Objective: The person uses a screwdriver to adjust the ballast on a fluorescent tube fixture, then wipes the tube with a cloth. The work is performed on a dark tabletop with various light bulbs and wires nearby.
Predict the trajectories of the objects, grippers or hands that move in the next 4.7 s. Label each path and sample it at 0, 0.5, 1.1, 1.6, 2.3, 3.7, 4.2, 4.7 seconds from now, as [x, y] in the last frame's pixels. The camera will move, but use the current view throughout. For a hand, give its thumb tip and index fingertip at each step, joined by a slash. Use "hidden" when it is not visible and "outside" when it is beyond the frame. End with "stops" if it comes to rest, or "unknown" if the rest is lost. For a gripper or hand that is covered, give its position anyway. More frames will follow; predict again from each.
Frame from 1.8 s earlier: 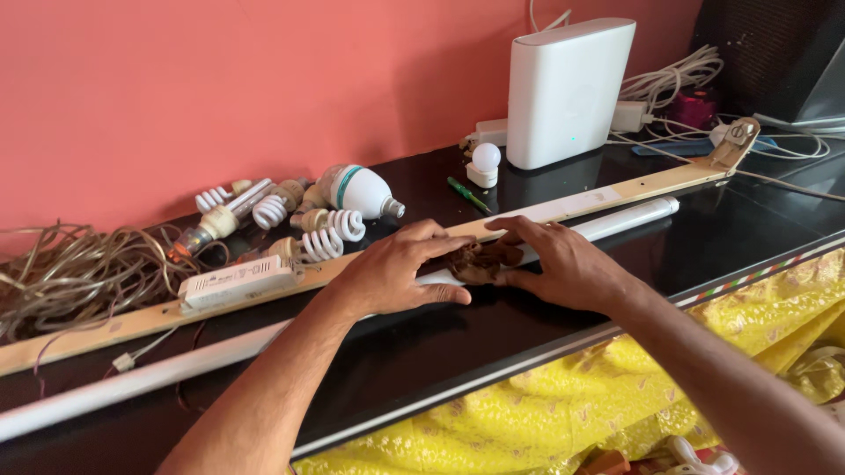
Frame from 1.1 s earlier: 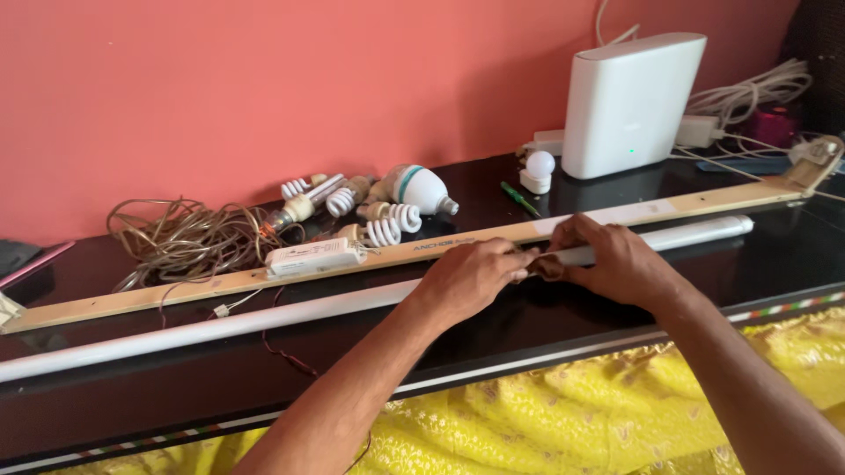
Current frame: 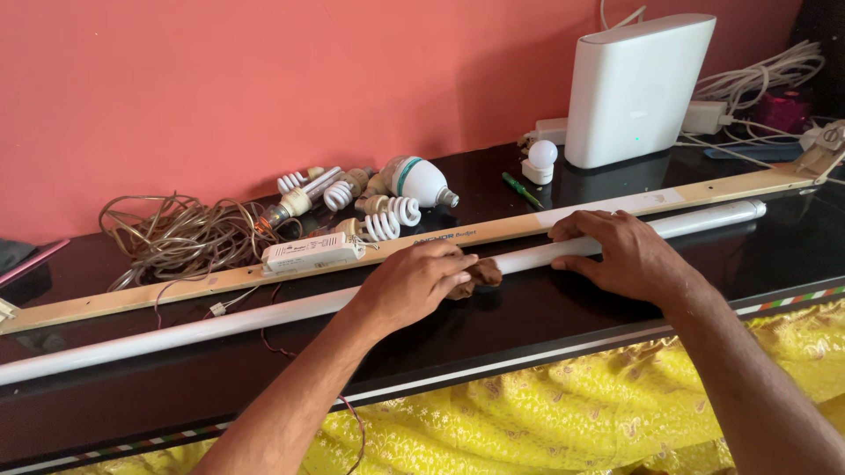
brown cloth: [478, 276] [542, 268] [453, 285] [425, 286] [522, 260] [465, 263] [504, 255] [465, 273]
left hand: [463, 279]/[475, 262] [519, 262]/[540, 253] [433, 280]/[459, 270] [412, 296]/[422, 274] [509, 266]/[513, 249] [455, 294]/[454, 258] [479, 272]/[493, 245] [455, 298]/[477, 287]
right hand: [555, 264]/[560, 237] [562, 259]/[554, 241] [556, 266]/[553, 243] [556, 262]/[552, 243] [557, 261]/[550, 240] [561, 246]/[554, 239] [556, 262]/[552, 238] [557, 261]/[553, 238]

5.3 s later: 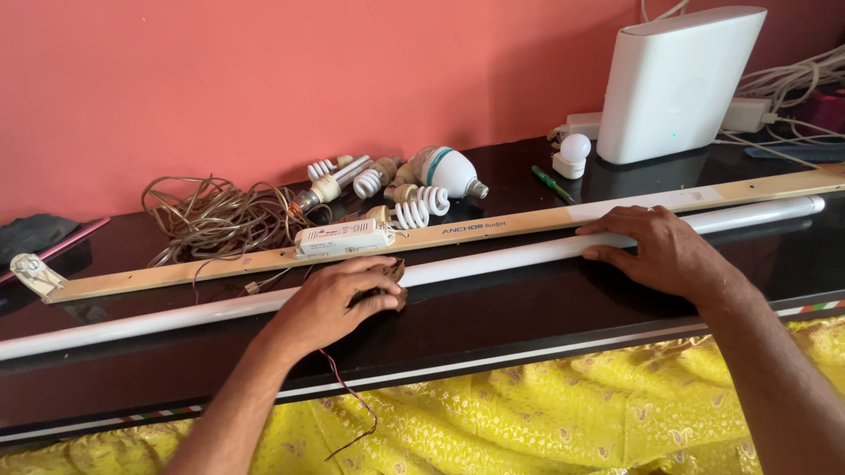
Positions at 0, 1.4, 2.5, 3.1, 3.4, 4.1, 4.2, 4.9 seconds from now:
brown cloth: [389, 282] [563, 253] [393, 281] [441, 278] [467, 270] [528, 261] [538, 260] [452, 274]
white fluorescent tube: [416, 274] [412, 277] [413, 276] [462, 267] [487, 261] [507, 257] [511, 257] [515, 258]
left hand: [396, 306]/[399, 290] [564, 263]/[555, 254] [393, 290]/[397, 264] [437, 282]/[446, 257] [464, 276]/[470, 251] [530, 269]/[528, 258] [538, 270]/[538, 248] [444, 283]/[449, 255]

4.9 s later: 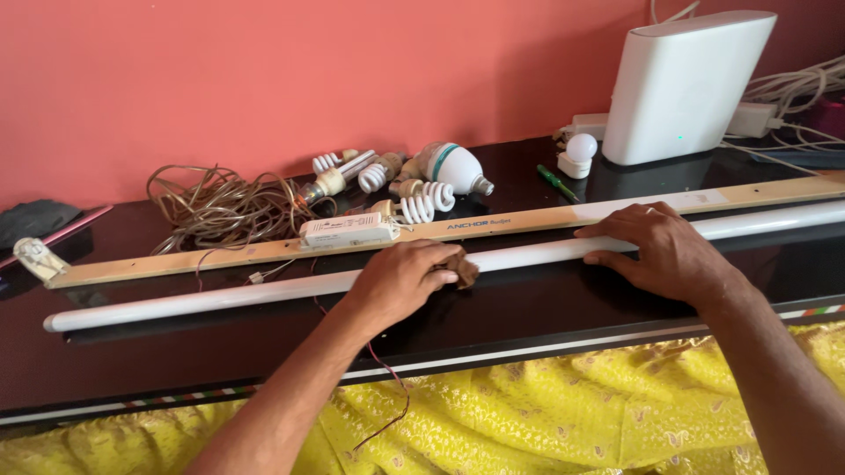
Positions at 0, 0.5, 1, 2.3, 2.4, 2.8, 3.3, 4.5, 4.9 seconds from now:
brown cloth: [459, 270] [404, 277] [501, 265] [433, 272] [413, 274] [364, 283] [365, 279] [399, 151] [396, 160]
white fluorescent tube: [523, 256] [519, 255] [519, 256] [523, 256] [523, 255] [518, 257] [511, 260] [473, 267] [473, 267]
left hand: [451, 279]/[456, 251] [395, 284]/[401, 257] [498, 275]/[497, 258] [424, 281]/[426, 254] [403, 284]/[408, 256] [353, 292]/[359, 266] [354, 288]/[360, 260] [399, 150]/[389, 139] [409, 149]/[411, 139]
right hand: [591, 262]/[582, 235] [590, 261]/[584, 235] [590, 260]/[584, 235] [591, 260]/[586, 237] [591, 260]/[586, 237] [588, 263]/[584, 236] [582, 273]/[576, 219] [480, 219]/[473, 165] [413, 176]/[384, 120]

